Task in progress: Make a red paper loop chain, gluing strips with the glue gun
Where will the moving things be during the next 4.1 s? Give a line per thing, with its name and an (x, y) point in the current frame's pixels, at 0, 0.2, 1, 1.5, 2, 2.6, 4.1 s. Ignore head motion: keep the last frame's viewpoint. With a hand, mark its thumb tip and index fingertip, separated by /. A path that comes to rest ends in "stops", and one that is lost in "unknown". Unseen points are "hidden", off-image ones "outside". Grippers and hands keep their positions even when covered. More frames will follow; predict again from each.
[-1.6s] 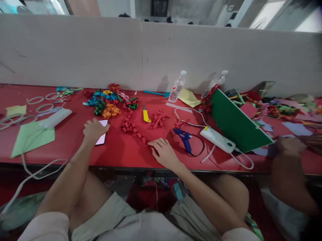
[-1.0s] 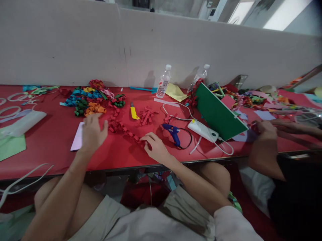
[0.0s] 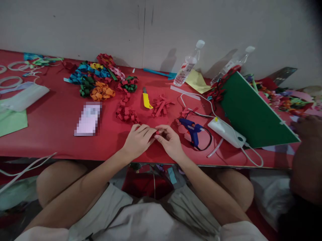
red paper strip: hidden hidden hidden hidden hidden (159, 123) (160, 137)
left hand: (155, 136)/(155, 131) (156, 138)/(156, 134) (106, 110)/(87, 104) (108, 110)/(89, 100) (90, 106)/(79, 104) (146, 123)/(144, 110) (154, 137)/(161, 134)
right hand: (155, 136)/(156, 128) (155, 137)/(157, 131) (156, 135)/(156, 129) (156, 135)/(156, 129) (158, 116)/(155, 115) (167, 134)/(165, 132) (169, 145)/(167, 138)

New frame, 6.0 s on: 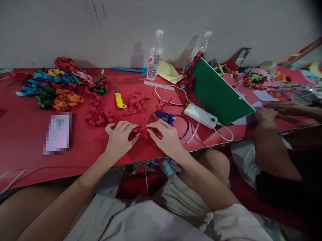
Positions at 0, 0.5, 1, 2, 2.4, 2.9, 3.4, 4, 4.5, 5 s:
red paper loop chain: (100, 118) (101, 118) (100, 118) (99, 118) (96, 120) (96, 119) (98, 120) (88, 118) (89, 119) (92, 119)
blue glue gun: (166, 118) (166, 118) (166, 118) (166, 118) (166, 119) (172, 127) (174, 123) (158, 124) stops
red paper strip: (142, 130) (143, 132) (139, 128) (136, 127) (130, 120) (133, 127) (121, 122) (107, 123) (120, 120) (121, 125)
left hand: (138, 132)/(138, 128) (138, 137)/(141, 133) (136, 133)/(138, 128) (129, 130)/(132, 120) (121, 127)/(120, 114) (127, 132)/(131, 122) (122, 127)/(120, 115) (101, 122)/(96, 112) (115, 128)/(112, 118) (119, 130)/(116, 119)
right hand: (151, 130)/(146, 127) (145, 132)/(144, 130) (144, 131)/(140, 125) (145, 133)/(140, 130) (170, 118)/(180, 112) (168, 134)/(165, 135) (170, 133)/(167, 135) (162, 132)/(167, 119) (126, 123)/(129, 116) (125, 129)/(121, 124)

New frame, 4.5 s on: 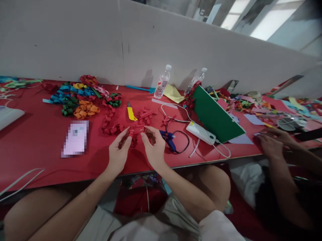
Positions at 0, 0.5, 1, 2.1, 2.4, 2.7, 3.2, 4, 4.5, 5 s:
red paper loop chain: (113, 128) (115, 128) (120, 128) (120, 128) (122, 129) (122, 129) (122, 129) (122, 129) (122, 129) (119, 128)
blue glue gun: (168, 137) (168, 137) (168, 137) (171, 147) (166, 148) (166, 149) (166, 150) (165, 150) (165, 149) (177, 137)
red paper strip: (137, 131) (137, 135) (140, 139) (140, 142) (141, 141) (141, 142) (142, 143) (142, 143) (142, 143) (140, 141)
left hand: (132, 137)/(128, 128) (134, 139)/(132, 129) (140, 143)/(135, 133) (138, 144)/(138, 136) (140, 145)/(141, 136) (140, 146)/(141, 136) (140, 146)/(142, 138) (140, 146)/(143, 139) (140, 146)/(142, 139) (138, 143)/(136, 135)
right hand: (143, 133)/(145, 128) (141, 139)/(138, 134) (148, 145)/(143, 142) (170, 153)/(172, 153) (165, 154)/(167, 153) (164, 154)/(167, 153) (165, 154)/(167, 154) (165, 154)/(168, 154) (166, 155)/(168, 153) (176, 143)/(176, 143)

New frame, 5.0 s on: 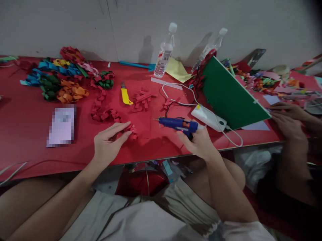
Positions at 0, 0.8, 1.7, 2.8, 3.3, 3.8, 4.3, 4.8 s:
red paper strip: (132, 129) (135, 133) (138, 134) (139, 132) (138, 137) (141, 137) stops
left hand: (130, 133)/(128, 122) (132, 135)/(129, 126) (133, 140)/(139, 134) (137, 138)/(134, 130) (136, 141)/(141, 131) (138, 142)/(142, 133) (136, 144)/(143, 137) (138, 143)/(143, 135)
right hand: (177, 132)/(177, 131) (139, 143)/(145, 131) (140, 136)/(148, 128) (140, 138)/(142, 137) (136, 143)/(138, 141) (137, 145)/(141, 144) stops

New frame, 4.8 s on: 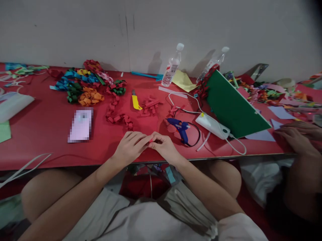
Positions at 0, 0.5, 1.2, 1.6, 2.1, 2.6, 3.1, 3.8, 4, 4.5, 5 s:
red paper loop chain: (118, 118) (118, 118) (119, 117) (121, 119) (117, 115) (115, 115) (118, 115) (116, 114) (114, 114) (116, 113) (117, 114)
red paper strip: (151, 140) (151, 142) (152, 142) (150, 136) (152, 136) (152, 136) (154, 137) (152, 137) (148, 131) (140, 128) (140, 129)
red paper strip: hidden hidden hidden hidden hidden hidden hidden (181, 108) (190, 90) (156, 128) (154, 129)
left hand: (146, 144)/(152, 137) (146, 145)/(154, 137) (140, 140)/(148, 129) (132, 129)/(133, 116) (148, 141)/(153, 135) (146, 137)/(151, 130) (146, 138)/(153, 131) (149, 143)/(149, 144) (146, 134)/(147, 134) (144, 132)/(138, 123) (145, 134)/(142, 127)
right hand: (147, 145)/(151, 145) (148, 144)/(153, 145) (151, 150)/(152, 150) (150, 140)/(153, 141) (148, 142)/(153, 142) (155, 136)/(154, 136) (192, 119)/(190, 121) (184, 103)/(186, 104) (202, 85)/(200, 84) (166, 125)/(163, 125) (165, 128)/(163, 127)

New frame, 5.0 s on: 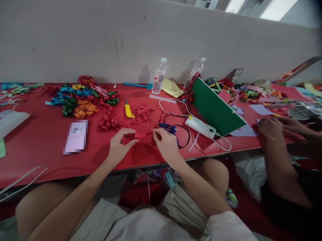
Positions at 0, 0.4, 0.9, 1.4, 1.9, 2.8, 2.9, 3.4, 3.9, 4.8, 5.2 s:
red paper strip: (145, 135) (142, 136) (141, 136) (144, 133) (142, 132) (136, 130) (143, 136) (145, 136) (141, 135) (145, 136) (144, 138)
left hand: (137, 140)/(134, 134) (138, 139)/(135, 132) (131, 134)/(132, 128) (140, 134)/(137, 126) (139, 135)/(140, 127) (133, 131)/(133, 125) (140, 138)/(141, 131) (140, 137)/(138, 132) (136, 135)/(135, 132) (141, 138)/(144, 131) (141, 140)/(140, 132)
right hand: (155, 133)/(153, 132) (151, 132)/(150, 132) (147, 137)/(145, 134) (150, 134)/(148, 129) (146, 134)/(143, 130) (181, 133)/(182, 137) (160, 147)/(160, 142) (153, 137)/(150, 131) (149, 138)/(145, 135) (148, 136)/(153, 134) (149, 139)/(145, 139)

